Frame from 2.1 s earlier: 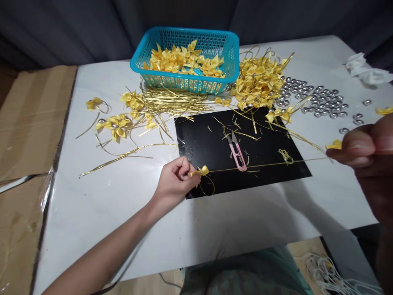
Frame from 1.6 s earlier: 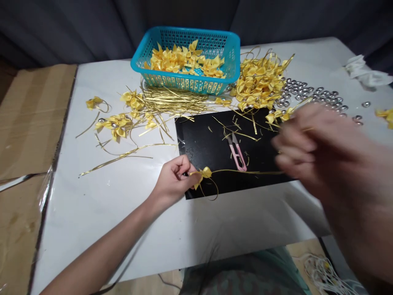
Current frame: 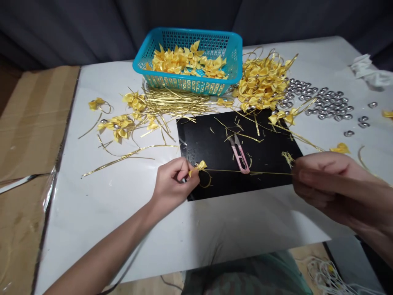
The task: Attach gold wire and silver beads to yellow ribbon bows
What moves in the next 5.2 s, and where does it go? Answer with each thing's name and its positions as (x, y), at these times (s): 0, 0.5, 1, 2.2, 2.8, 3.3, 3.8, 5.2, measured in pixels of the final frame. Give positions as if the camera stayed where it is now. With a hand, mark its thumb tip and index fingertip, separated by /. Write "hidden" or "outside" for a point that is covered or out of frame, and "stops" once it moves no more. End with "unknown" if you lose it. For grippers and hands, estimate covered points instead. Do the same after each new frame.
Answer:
yellow ribbon bow: (199, 168) (206, 174) (206, 176) (210, 180) (209, 175) (203, 170) (202, 166) (204, 169)
gold wire: (246, 172) (215, 184) (213, 193) (219, 192) (221, 185) (260, 175) (229, 182) (209, 184)
left hand: (195, 174)/(177, 182) (201, 174)/(182, 175) (203, 178)/(184, 180) (208, 181)/(208, 178) (208, 182)/(206, 178) (202, 179)/(201, 176) (201, 175)/(200, 172) (203, 172)/(200, 171)
right hand: (297, 170)/(335, 192) (219, 167)/(220, 173) (208, 179)/(218, 185) (238, 157)/(224, 153) (238, 171)/(220, 155) unknown

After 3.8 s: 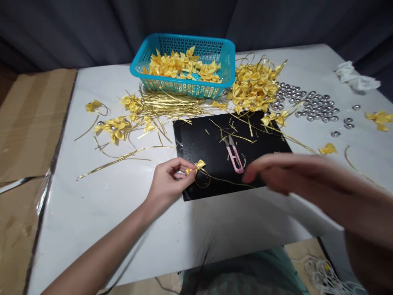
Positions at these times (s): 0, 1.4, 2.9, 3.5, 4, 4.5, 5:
gold wire: (224, 181) (205, 183) (200, 186) (203, 182) (206, 174) (205, 180) (205, 181)

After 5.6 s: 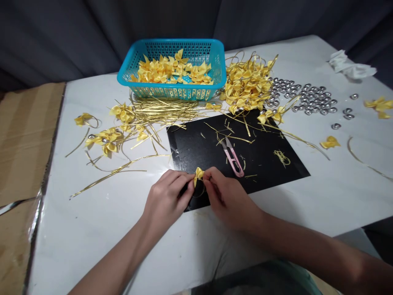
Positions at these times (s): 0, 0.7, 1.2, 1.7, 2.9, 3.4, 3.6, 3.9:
yellow ribbon bow: (198, 175) (199, 176) (200, 174) (199, 165) (244, 151) (242, 151) stops
gold wire: (202, 189) (201, 188) (201, 188) (257, 146) (246, 156) stops
left hand: (191, 183)/(196, 179) (192, 180)/(193, 182) (192, 183)/(195, 183) (197, 170)/(194, 170) (248, 159)/(240, 153) (243, 155)/(236, 153) (241, 157)/(235, 153) (245, 158)/(235, 144)
right hand: (206, 182)/(206, 187) (206, 180)/(206, 186) (206, 182)/(208, 189) (328, 78)/(330, 71) (240, 151)/(244, 158) (241, 152)/(247, 159) (241, 154)/(247, 161) (241, 153)/(243, 160)

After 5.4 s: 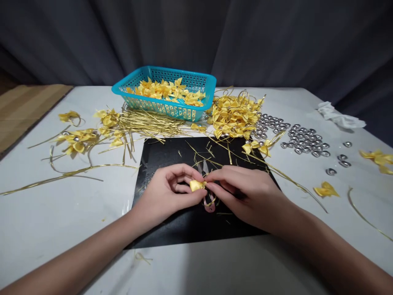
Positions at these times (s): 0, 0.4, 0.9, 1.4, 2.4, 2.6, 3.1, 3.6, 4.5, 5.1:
yellow ribbon bow: (197, 186) (197, 189) (198, 192) (199, 193) (211, 191) (210, 193) (207, 195) (209, 193) (204, 178) (205, 178)
gold wire: (209, 199) (205, 203) (203, 207) (204, 206) (209, 207) (209, 206) (209, 206) (210, 207) (209, 191) (203, 196)
left hand: (208, 194)/(202, 184) (206, 193)/(201, 185) (205, 193)/(202, 189) (207, 190)/(203, 189) (200, 199)/(208, 194) (202, 199)/(209, 193) (201, 197)/(207, 196) (202, 198)/(208, 195) (193, 179)/(194, 185) (194, 180)/(194, 187)
right hand: (212, 184)/(204, 188) (213, 188)/(207, 199) (209, 189)/(206, 194) (213, 191)/(208, 198) (212, 191)/(210, 194) (213, 191)/(210, 195) (212, 193)/(211, 198) (213, 192)/(211, 198) (226, 182)/(215, 179) (216, 201)/(214, 211)

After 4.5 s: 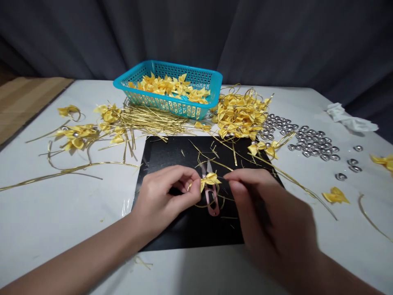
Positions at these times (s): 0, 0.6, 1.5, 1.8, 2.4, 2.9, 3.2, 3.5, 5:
yellow ribbon bow: (209, 180) (210, 181) (209, 180) (210, 184) (210, 186) (212, 189) (212, 190) (211, 187) (210, 176)
gold wire: (215, 195) (208, 200) (208, 201) (208, 208) (207, 203) (208, 202) (208, 202) (208, 200) (211, 192)
left hand: (197, 181)/(198, 188) (199, 182)/(198, 190) (200, 184)/(196, 191) (204, 193)/(200, 201) (212, 203)/(202, 210) (208, 206)/(206, 214) (212, 205)/(205, 211) (209, 206)/(208, 214) (202, 189)/(208, 191)
right hand: (235, 186)/(223, 183) (223, 206)/(220, 217) (218, 206)/(217, 212) (215, 213)/(215, 222) (212, 214)/(211, 222) (210, 213)/(210, 219) (212, 213)/(212, 221) (212, 210)/(209, 214) (216, 204)/(211, 209)

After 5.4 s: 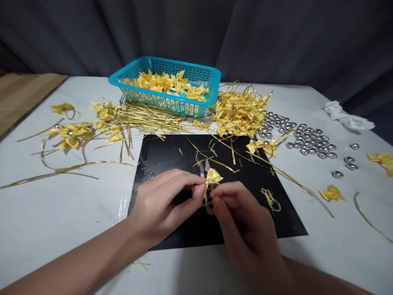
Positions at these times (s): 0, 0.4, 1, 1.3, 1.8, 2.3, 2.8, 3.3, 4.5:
yellow ribbon bow: (211, 178) (213, 183) (208, 182) (209, 181) (209, 179) (210, 177) (214, 178) (210, 179) (214, 186)
left hand: (203, 188)/(208, 188) (210, 187)/(205, 185) (204, 185)/(204, 187) (204, 185)/(203, 188) (205, 180)/(203, 186) (204, 182)/(204, 188) (203, 187)/(207, 187) (200, 190)/(208, 190) (201, 201)/(211, 202)
right hand: (217, 200)/(211, 203) (218, 198)/(214, 204) (215, 198)/(213, 207) (214, 198)/(211, 205) (214, 197)/(210, 203) (214, 198)/(210, 200) (216, 200)/(213, 204) (215, 200)/(212, 206) (207, 200)/(212, 223)

